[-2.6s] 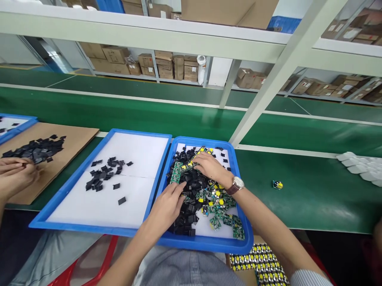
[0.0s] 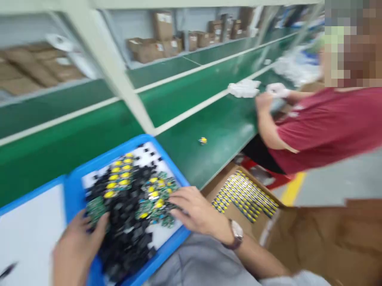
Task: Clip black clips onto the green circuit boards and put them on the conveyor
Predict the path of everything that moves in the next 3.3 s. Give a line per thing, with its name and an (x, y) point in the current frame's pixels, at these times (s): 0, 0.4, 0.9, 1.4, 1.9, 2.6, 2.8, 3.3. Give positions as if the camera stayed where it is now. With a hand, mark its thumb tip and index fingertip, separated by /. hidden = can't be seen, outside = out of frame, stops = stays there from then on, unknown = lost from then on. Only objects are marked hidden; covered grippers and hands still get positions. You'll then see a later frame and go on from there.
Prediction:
green circuit board strip: (95, 211) (102, 230) (108, 227) (126, 213) (126, 216) (86, 263) (97, 283) outside
left hand: (103, 213)/(91, 208) (106, 237)/(94, 217) (114, 228)/(118, 211) (128, 218)/(124, 203) (129, 221)/(127, 206) (95, 262)/(99, 240) outside/(104, 263) outside/(111, 271)
right hand: (170, 215)/(165, 204) (155, 216)/(143, 202) (120, 215)/(110, 212) (136, 210)/(131, 203) (142, 211)/(129, 207) (144, 236)/(137, 232) (147, 259)/(141, 258) (135, 259)/(116, 266)

